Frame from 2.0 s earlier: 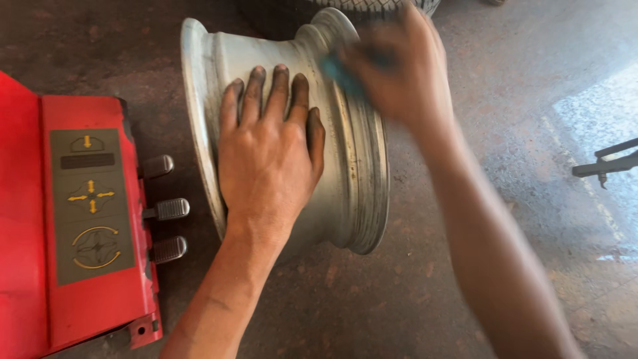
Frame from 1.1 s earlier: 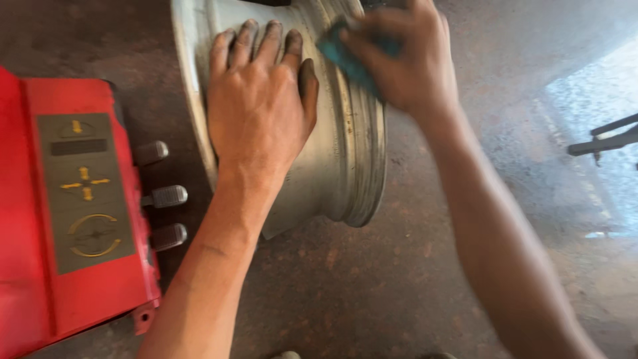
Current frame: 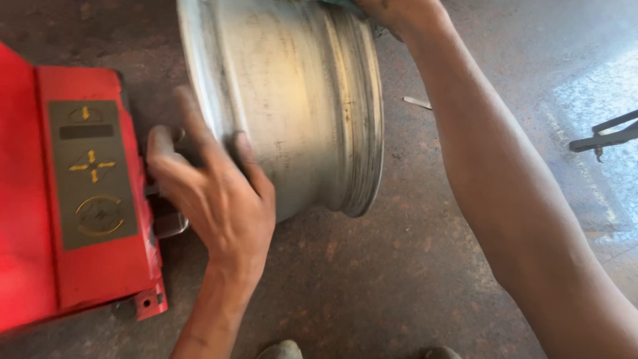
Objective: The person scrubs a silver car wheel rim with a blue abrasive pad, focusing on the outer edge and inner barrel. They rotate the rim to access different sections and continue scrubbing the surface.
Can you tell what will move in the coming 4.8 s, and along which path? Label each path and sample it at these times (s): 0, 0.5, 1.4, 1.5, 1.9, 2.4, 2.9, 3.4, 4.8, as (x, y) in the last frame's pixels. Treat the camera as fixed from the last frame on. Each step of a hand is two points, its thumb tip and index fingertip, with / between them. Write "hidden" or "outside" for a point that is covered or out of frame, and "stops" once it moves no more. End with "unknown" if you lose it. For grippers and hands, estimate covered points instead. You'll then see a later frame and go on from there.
silver car wheel rim: (284, 102) (295, 147) (302, 146) (305, 144) (304, 136) (301, 140) (305, 133) (305, 124) (314, 137)
blue abrasive pad: hidden hidden (374, 67) (378, 149) (460, 129) (397, 125) (394, 108) (378, 113) (364, 90)
left hand: (241, 134)/(196, 96) (228, 127)/(190, 95) (323, 105)/(301, 65) (322, 104)/(300, 66) (344, 95)/(342, 81) (385, 105)/(374, 123) (346, 78)/(329, 52) (352, 85)/(334, 57) (320, 95)/(318, 52)

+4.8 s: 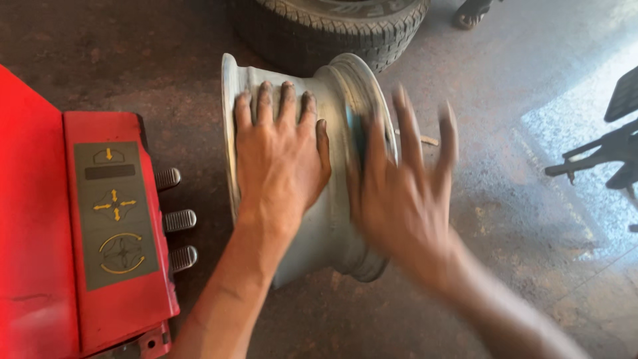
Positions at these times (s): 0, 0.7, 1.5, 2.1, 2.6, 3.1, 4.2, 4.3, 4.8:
silver car wheel rim: (309, 172) (315, 193) (315, 200) (304, 198) (303, 191) (308, 172) (309, 187) (309, 187) (309, 214)
blue abrasive pad: (357, 130) (344, 73) (355, 131) (367, 178) (362, 181) (361, 176) (368, 147) (386, 197) (414, 182)
left hand: (313, 133)/(308, 91) (312, 143)/(291, 106) (289, 128)/(278, 123) (272, 135)/(272, 131) (272, 123)/(268, 135) (282, 87)/(270, 83) (289, 112)/(270, 120) (290, 113)/(272, 120) (303, 150)/(282, 151)
right hand: (345, 153)/(365, 114) (311, 111)/(342, 75) (320, 204)/(360, 124) (325, 237)/(361, 156) (324, 244)/(364, 163) (323, 242)/(371, 165) (364, 185)/(370, 141) (370, 221)/(380, 178) (405, 207)/(398, 187)

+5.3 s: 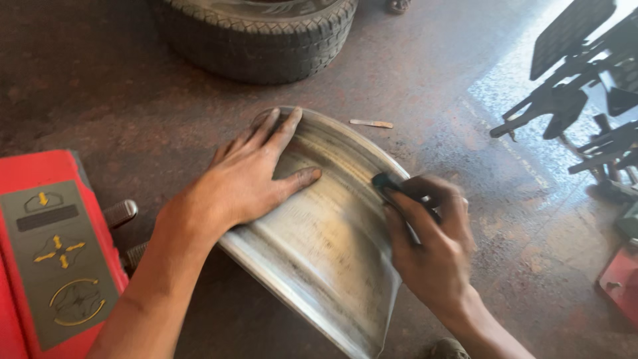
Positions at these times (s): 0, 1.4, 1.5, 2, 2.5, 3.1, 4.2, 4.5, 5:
silver car wheel rim: (314, 224) (324, 217) (327, 221) (328, 224) (340, 232) (340, 232) (360, 218) (363, 221) (366, 220)
blue abrasive pad: (397, 197) (420, 159) (343, 143) (440, 167) (402, 159) (413, 132) (440, 150) (419, 140) (435, 148)
left hand: (320, 176)/(293, 106) (309, 201)/(237, 158) (321, 201)/(248, 159) (372, 196)/(331, 148) (388, 161)/(386, 152) (380, 184)/(383, 158) (346, 167)/(335, 130) (371, 177)/(349, 130) (379, 180)/(362, 128)
right hand: (388, 204)/(393, 192) (389, 162)/(409, 152) (325, 153)/(342, 138) (461, 198)/(417, 168) (438, 141)/(428, 130) (410, 142)/(403, 121) (412, 162)/(422, 147) (403, 144)/(417, 138) (410, 151)/(438, 144)

